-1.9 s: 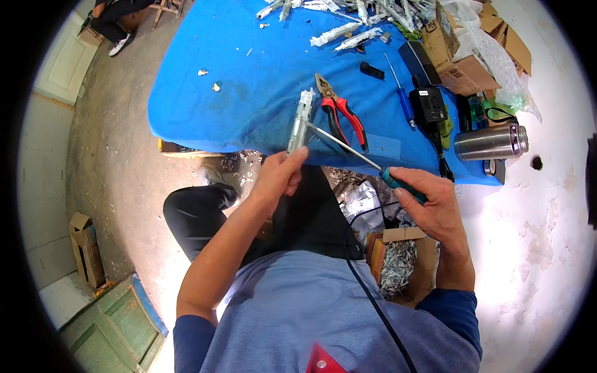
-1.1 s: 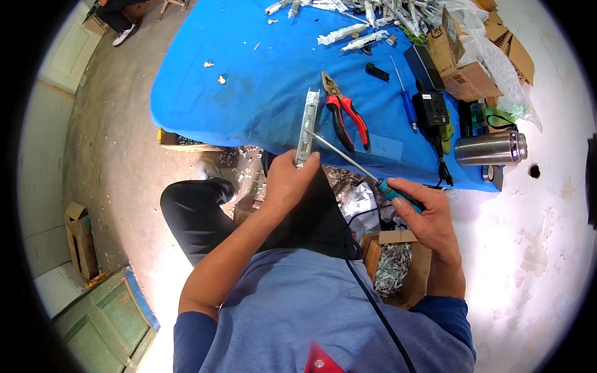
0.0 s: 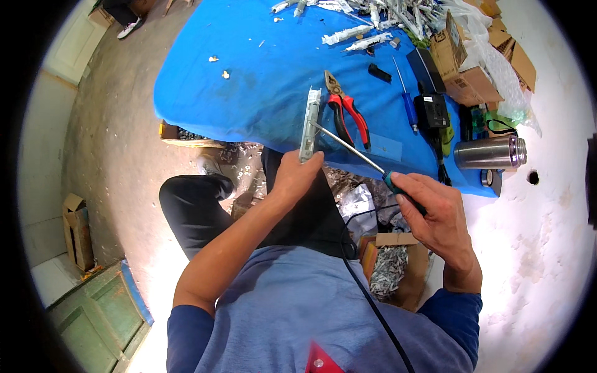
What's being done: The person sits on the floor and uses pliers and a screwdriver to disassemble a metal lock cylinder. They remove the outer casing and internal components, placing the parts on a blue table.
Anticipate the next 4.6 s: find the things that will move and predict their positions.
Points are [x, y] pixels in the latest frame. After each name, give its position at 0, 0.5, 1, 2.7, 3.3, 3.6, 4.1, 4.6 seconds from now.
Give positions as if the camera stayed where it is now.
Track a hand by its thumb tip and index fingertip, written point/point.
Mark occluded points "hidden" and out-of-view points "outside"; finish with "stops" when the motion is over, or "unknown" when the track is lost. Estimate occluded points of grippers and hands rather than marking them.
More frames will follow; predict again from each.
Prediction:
long white and silver metal lock part: [310, 125] [312, 121] [312, 121] [299, 119] stops
teal-handled screwdriver: [375, 166] [374, 160] [377, 161] [362, 170] [355, 176] [348, 181] [351, 187] [354, 185]
left hand: [319, 155]/[312, 171] [324, 150]/[318, 165] [323, 151]/[318, 165] [313, 147]/[304, 159] [313, 144]/[303, 159] [314, 144]/[304, 159] [314, 146]/[303, 161] [313, 150]/[302, 163]
right hand: [403, 197]/[398, 177] [405, 192]/[397, 172] [405, 189]/[399, 169] [391, 194]/[385, 176] [383, 191]/[372, 180] [376, 195]/[363, 186] [370, 213]/[369, 195] [377, 216]/[376, 198]

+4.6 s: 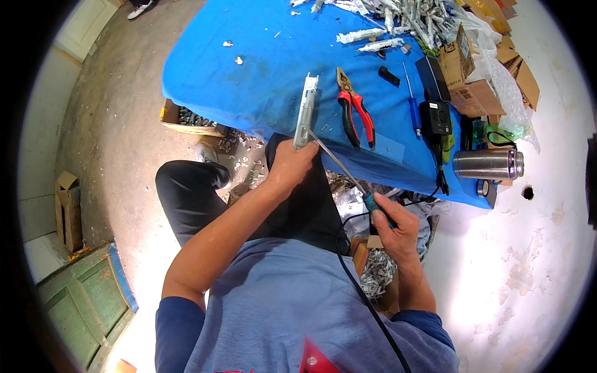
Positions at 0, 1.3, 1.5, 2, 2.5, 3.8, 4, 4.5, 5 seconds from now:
long white and silver metal lock part: [306, 112] [303, 111] [306, 110] [305, 107] [306, 106] [310, 105] [307, 105] [303, 102] [301, 101]
teal-handled screwdriver: [355, 182] [351, 179] [353, 178] [349, 176] [355, 176] [349, 174] [348, 172] [342, 168] [343, 165]
left hand: [318, 144]/[306, 156] [317, 141]/[308, 155] [314, 140]/[310, 154] [311, 140]/[308, 152] [311, 141]/[305, 150] [284, 117]/[291, 147] [281, 117]/[290, 147] [276, 113]/[288, 146] [278, 113]/[284, 147]
right hand: [376, 214]/[377, 197] [372, 215]/[374, 198] [373, 215]/[375, 196] [368, 210]/[371, 193] [371, 204]/[374, 186] [366, 207]/[370, 189] [366, 206]/[369, 189] [358, 203]/[363, 184] [359, 202]/[364, 182]

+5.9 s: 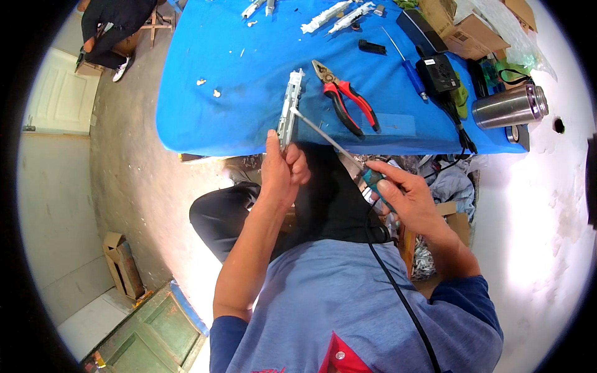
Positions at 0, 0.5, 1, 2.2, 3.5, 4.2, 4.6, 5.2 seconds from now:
long white and silver metal lock part: [290, 108] [290, 110] [290, 112] [287, 117] [298, 115] [299, 115] [303, 116] [307, 116]
teal-handled screwdriver: [348, 157] [352, 168] [355, 170] [354, 174] [356, 159] [362, 172] [363, 176] [367, 177]
left hand: [271, 131]/[284, 163] [273, 132]/[289, 162] [276, 134]/[295, 164] [279, 138]/[298, 167] [283, 136]/[291, 167] [287, 135]/[293, 169] [289, 136]/[297, 169] [294, 137]/[296, 171]
right hand: [379, 188]/[368, 165] [387, 200]/[374, 174] [389, 200]/[375, 176] [385, 203]/[372, 179] [386, 192]/[377, 167] [391, 206]/[382, 180] [390, 207]/[382, 184] [394, 206]/[387, 184]

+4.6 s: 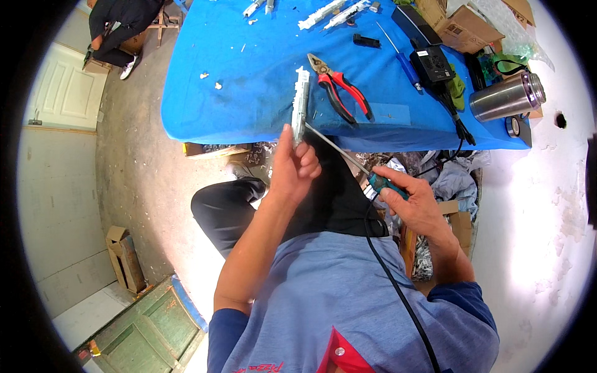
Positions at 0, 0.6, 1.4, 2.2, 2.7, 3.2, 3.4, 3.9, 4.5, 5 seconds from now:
teal-handled screwdriver: [357, 163] [361, 164] [363, 167] [359, 167] [360, 166] [359, 163] [357, 161] [362, 158] [363, 152] [369, 144]
right hand: [385, 194]/[377, 172] [388, 194]/[381, 172] [393, 197]/[382, 175] [390, 197]/[378, 175] [389, 195]/[378, 173] [389, 193]/[378, 171] [388, 191]/[377, 169] [393, 190]/[383, 169] [393, 180]/[384, 157] [402, 167]/[387, 147]

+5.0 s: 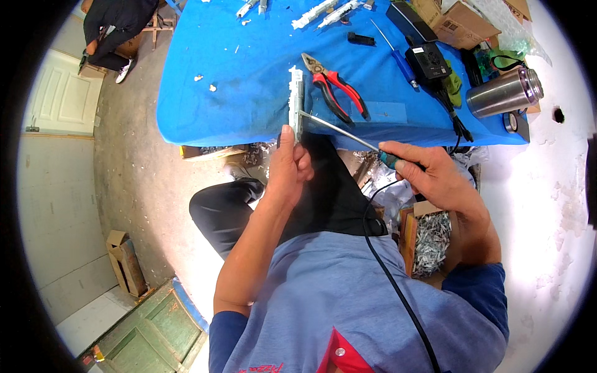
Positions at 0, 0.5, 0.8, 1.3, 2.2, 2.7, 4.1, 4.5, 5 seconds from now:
teal-handled screwdriver: [365, 144] [363, 130] [360, 129] [361, 127] [360, 121] [354, 123] [364, 118] [367, 123] [360, 122]
right hand: [399, 166]/[384, 146] [400, 151]/[384, 139] [394, 150]/[379, 131] [396, 144]/[380, 128] [395, 133]/[376, 117] [393, 136]/[374, 122] [405, 128]/[384, 121] [400, 135]/[383, 122] [394, 132]/[377, 127]

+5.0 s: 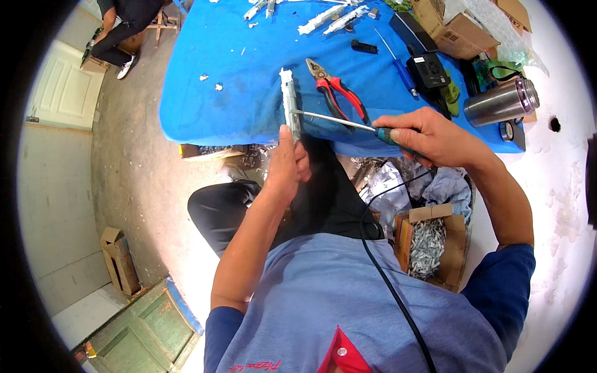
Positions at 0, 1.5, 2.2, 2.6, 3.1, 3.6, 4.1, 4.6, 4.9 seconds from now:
long white and silver metal lock part: [290, 106] [281, 116] [292, 111] [300, 111] [312, 116] [296, 124] [336, 44] [302, 25] [303, 30]
teal-handled screwdriver: [362, 127] [323, 57] [300, 83] [301, 88] [325, 94] [309, 84] [362, 13] outside [258, 1]
left hand: [284, 125]/[289, 159] [259, 129]/[263, 163] [283, 135]/[293, 170] [292, 151]/[306, 185] [299, 158]/[318, 184] [300, 141]/[310, 177] [265, 115]/[266, 142] [250, 62]/[252, 83] [261, 63]/[264, 88]
right hand: [394, 137]/[378, 132] [340, 88]/[347, 77] [297, 123]/[306, 106] [303, 146]/[316, 117] [312, 143]/[322, 118] [304, 129]/[312, 109] [346, 41]/[351, 36] [305, 16]/[318, 10] [259, 17]/[270, 6]

